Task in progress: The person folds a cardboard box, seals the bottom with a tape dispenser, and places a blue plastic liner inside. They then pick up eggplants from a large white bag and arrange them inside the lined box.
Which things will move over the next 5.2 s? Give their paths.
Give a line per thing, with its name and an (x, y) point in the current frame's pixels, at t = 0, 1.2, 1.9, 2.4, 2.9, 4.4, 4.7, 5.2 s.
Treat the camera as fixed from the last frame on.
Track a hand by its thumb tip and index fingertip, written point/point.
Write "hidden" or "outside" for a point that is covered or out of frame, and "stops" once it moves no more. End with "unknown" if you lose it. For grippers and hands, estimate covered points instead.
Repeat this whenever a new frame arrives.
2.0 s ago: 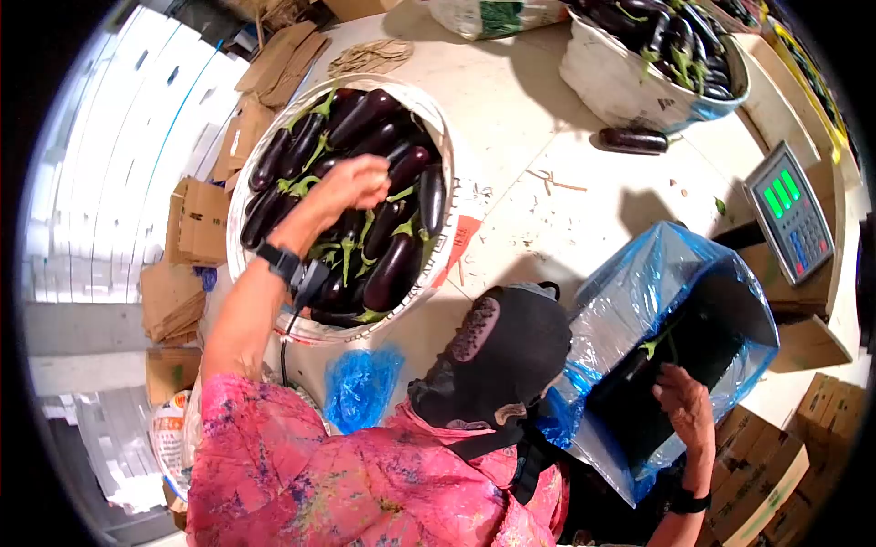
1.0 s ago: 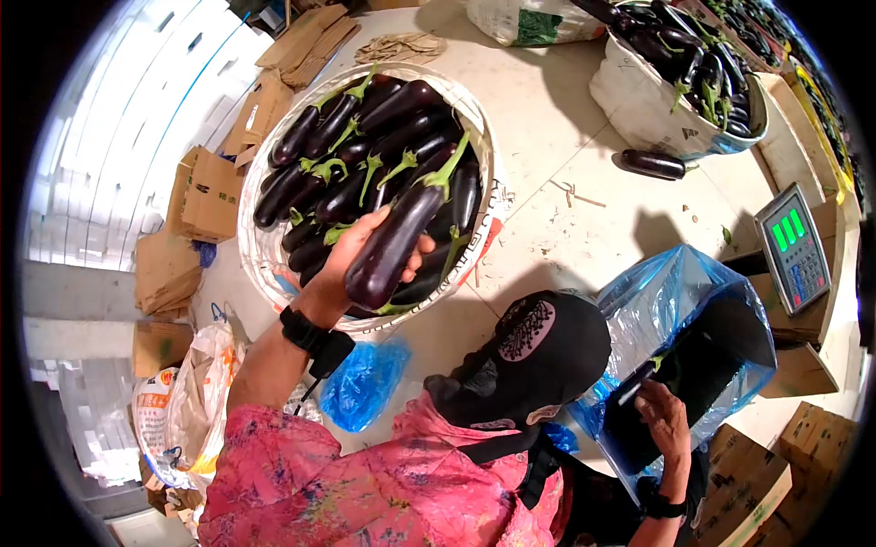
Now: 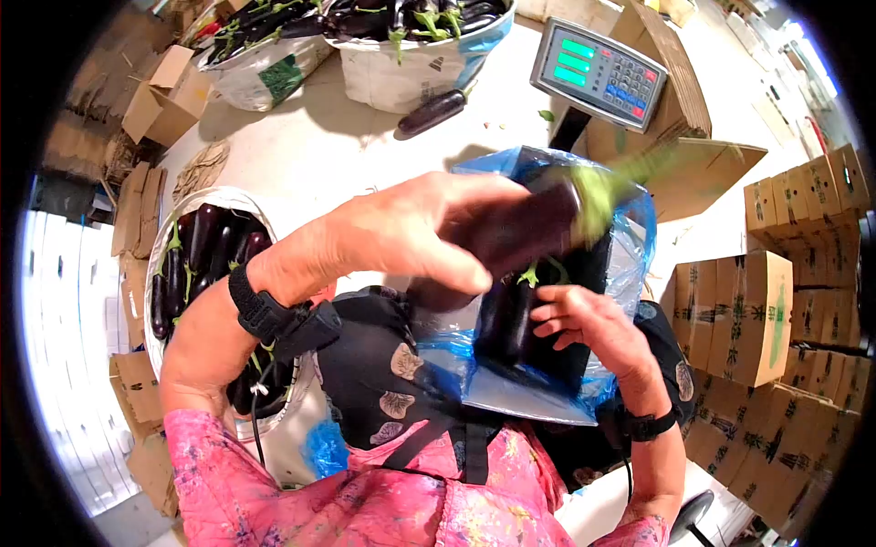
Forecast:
plump purple eggplant with green stem: (500, 239) (526, 303) hidden hidden hidden (524, 277) (522, 275) (506, 256)
dark eggplant with scarred tip: hidden hidden (261, 306) (242, 310) (212, 312) (279, 225) (290, 203) (591, 133)
left hand: (486, 284)/(533, 210) (349, 305)/(357, 290) (270, 302)/(253, 297) (252, 324)/(237, 310) (221, 338)/(213, 299) (261, 252)/(282, 209) (258, 195)/(296, 179) (574, 100)/(591, 115)
right hand: (570, 297)/(542, 297) (505, 281)/(519, 255) (514, 276)/(523, 260) (507, 278)/(506, 265) (516, 279)/(520, 269) (529, 286)/(537, 268) (533, 279)/(540, 268) (556, 192)/(562, 156)

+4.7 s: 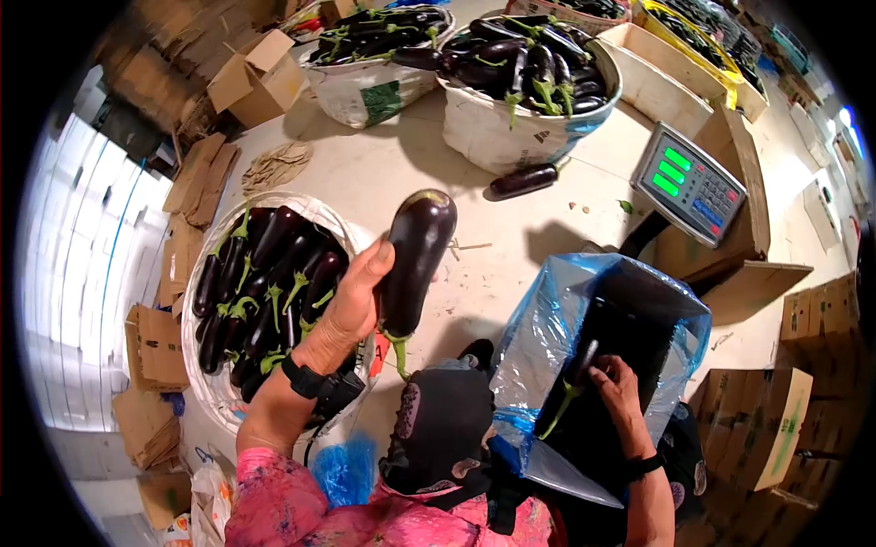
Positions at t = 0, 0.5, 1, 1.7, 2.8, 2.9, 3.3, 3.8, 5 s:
plump purple eggplant with green stem: (583, 364) (608, 366) (596, 355) (587, 361) hidden hidden hidden hidden (592, 355)
dark eggplant with scarred tip: (415, 260) (698, 279) (627, 356) (614, 354) hidden hidden hidden hidden (619, 358)
reddish-purple eggplant with long stem: (322, 279) (322, 279) (322, 279) (322, 279) (322, 279) (322, 279) (322, 279) (325, 276) (626, 345)
left hand: (388, 244)/(421, 235) (701, 257)/(701, 261) (573, 383)/(582, 372) (370, 290)/(378, 279) (355, 306)/(343, 304) (353, 307)/(341, 305) (301, 319)/(289, 306) (325, 307)/(308, 296) (617, 379)/(632, 343)
right hand: (594, 370)/(600, 361) (664, 326)/(667, 286) (611, 380)/(632, 374) (595, 378)/(630, 346) (592, 366)/(596, 339) (592, 367)/(596, 340) (591, 370)/(595, 342) (591, 371)/(596, 345) (587, 396)/(581, 368)

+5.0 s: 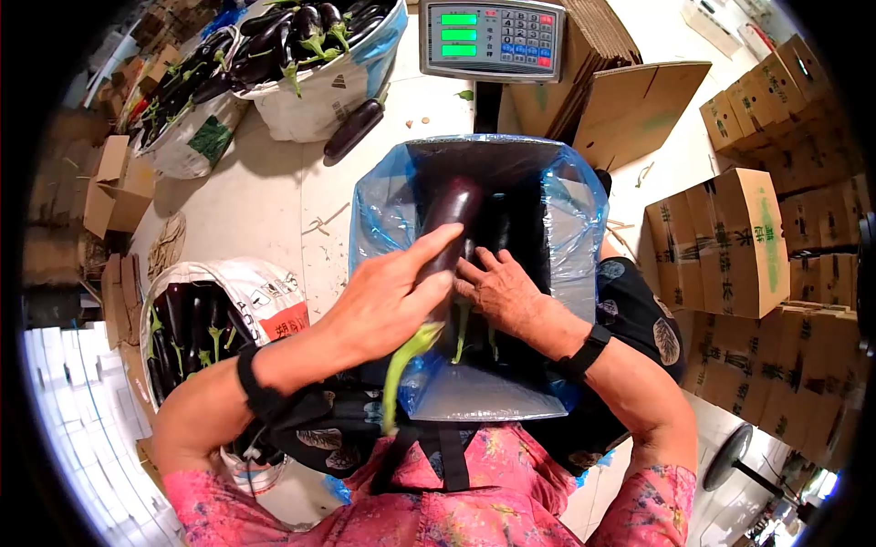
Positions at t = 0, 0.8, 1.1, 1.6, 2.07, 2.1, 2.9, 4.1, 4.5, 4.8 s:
reddish-purple eggplant with long stem: (445, 235) (439, 251) (438, 253) (439, 257) (439, 262) (439, 262) hidden hidden hidden (436, 279)
thick dark purple eggplant: hidden hidden hidden hidden hidden hidden (277, 433) (198, 333) (379, 344) (477, 335)
left hand: (439, 280)/(448, 229) (446, 276)/(451, 245) (440, 295)/(451, 245) (445, 269)/(453, 240) (443, 288)/(444, 261) (446, 294)/(445, 262) (289, 412)/(270, 400) (195, 383)/(205, 340) (339, 355)/(373, 303) (465, 261)/(442, 193)
right hand: (478, 302)/(457, 277) (477, 301)/(475, 286) (489, 297)/(472, 269) (474, 352)/(463, 344) (482, 341)/(462, 331) (484, 343)/(460, 332) (467, 348)/(444, 326) (444, 324)/(440, 301) (407, 393)/(399, 288) (473, 350)/(470, 301)

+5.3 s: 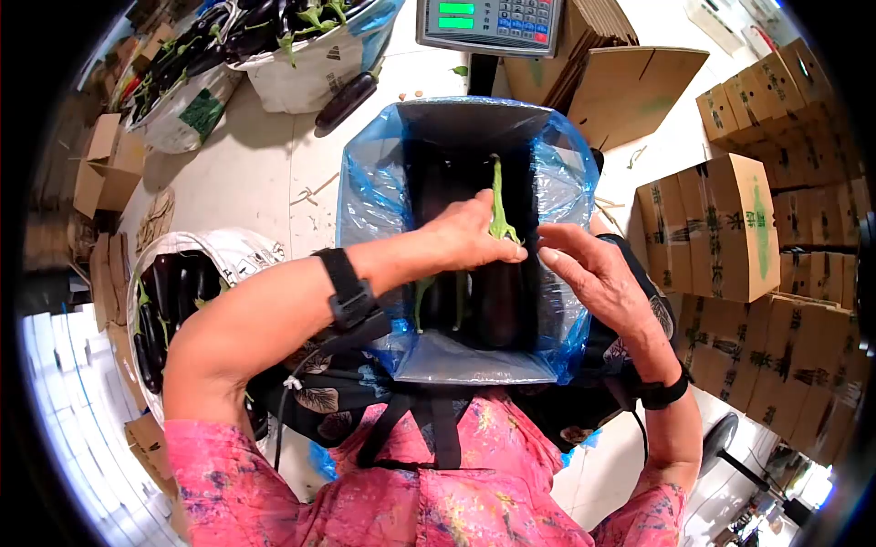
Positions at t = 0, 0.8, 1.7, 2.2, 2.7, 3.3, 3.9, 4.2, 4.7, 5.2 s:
long glossy dark eggplant: (202, 355) (202, 355) (202, 355) (199, 340) (197, 316) (185, 304) (382, 307) (469, 283) (464, 276) (455, 280)
left hand: (518, 253)/(501, 214) (454, 205)/(456, 174) (214, 306)/(215, 306) (197, 321)/(205, 321) (184, 377)/(187, 366) (167, 377)/(166, 359) (322, 149)/(334, 121) (473, 242)/(437, 198) (484, 263)/(455, 205) (477, 270)/(448, 214)
right hand: (544, 258)/(543, 234) (515, 287)/(509, 265) (509, 285)/(502, 265) (509, 287)/(502, 265) (510, 288)/(494, 258) (482, 264)/(480, 241) (406, 350)/(402, 263) (461, 284)/(469, 260) (493, 324)/(496, 299) (502, 271)/(510, 233)

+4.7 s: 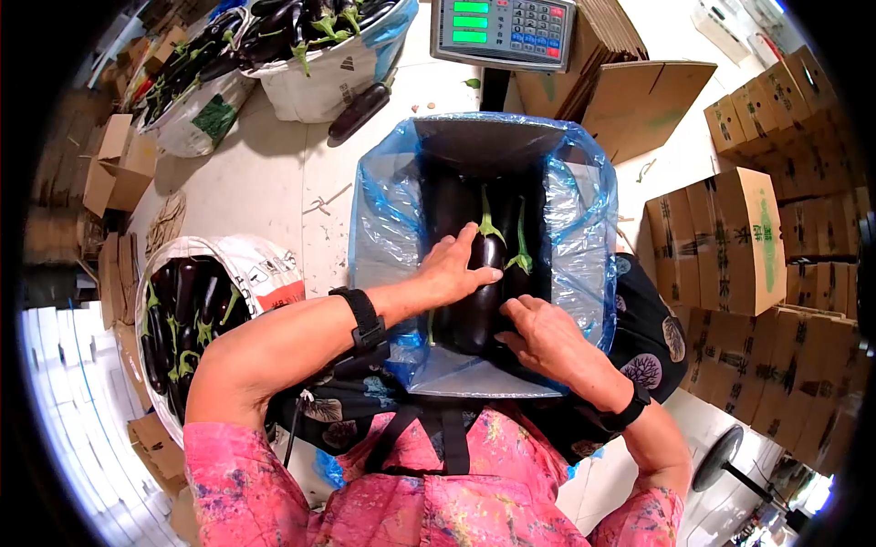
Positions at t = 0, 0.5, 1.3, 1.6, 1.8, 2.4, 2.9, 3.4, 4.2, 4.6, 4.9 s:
thick dark purple eggplant: (517, 308) (518, 309) (519, 316) (589, 308) (598, 316) (529, 306) (473, 309) (467, 309) (478, 294) (480, 303) (482, 303)
long glossy dark eggplant: (478, 290) (469, 294) (466, 292) (475, 291) (506, 299) (520, 307) stops
left hand: (497, 277)/(469, 219) (491, 284)/(462, 228) (484, 281)/(455, 227) (495, 276)/(467, 225) (521, 291)/(490, 235) (506, 265)/(510, 237) (490, 296)/(474, 263) (484, 293)/(471, 258) (486, 302)/(506, 269) (483, 300)/(507, 282) (483, 301)/(502, 279)
right hand: (505, 337)/(509, 313) (514, 285)/(523, 248) (513, 267)/(521, 262) (650, 241)/(635, 250) (678, 229)/(658, 248) (563, 235)/(552, 233) (503, 245)/(517, 241) (500, 297)/(506, 278) (534, 249)/(533, 238) stops

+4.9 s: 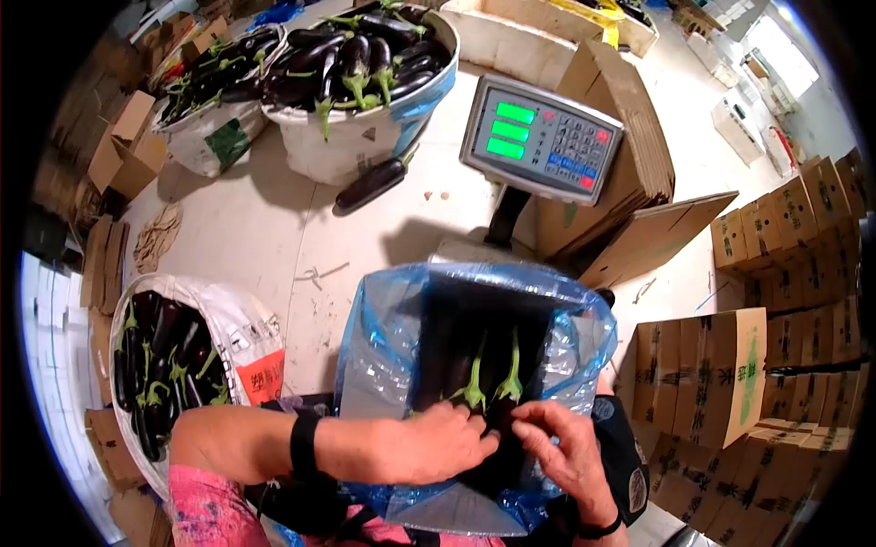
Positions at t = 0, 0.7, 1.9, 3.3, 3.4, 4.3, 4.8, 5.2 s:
thick dark purple eggplant: (463, 440) (440, 443) stops
slender dark eggplant with long stem: hidden (133, 359) (133, 359) (133, 359) (133, 359) (134, 355) (155, 367) (156, 380)
left hand: (466, 453)/(488, 433) (168, 383)/(174, 369) (223, 454)/(213, 435) (172, 373)/(174, 370) (165, 367)/(168, 364) (144, 375)/(129, 362) (166, 385)/(164, 387) (172, 390)/(149, 380)
right hand: (521, 428)/(522, 415) (480, 414)/(489, 409) (456, 396)/(474, 386) (452, 398)/(466, 363) (455, 397)/(468, 363) (455, 393)/(471, 344) (457, 431)/(480, 361) (441, 437)/(467, 364)

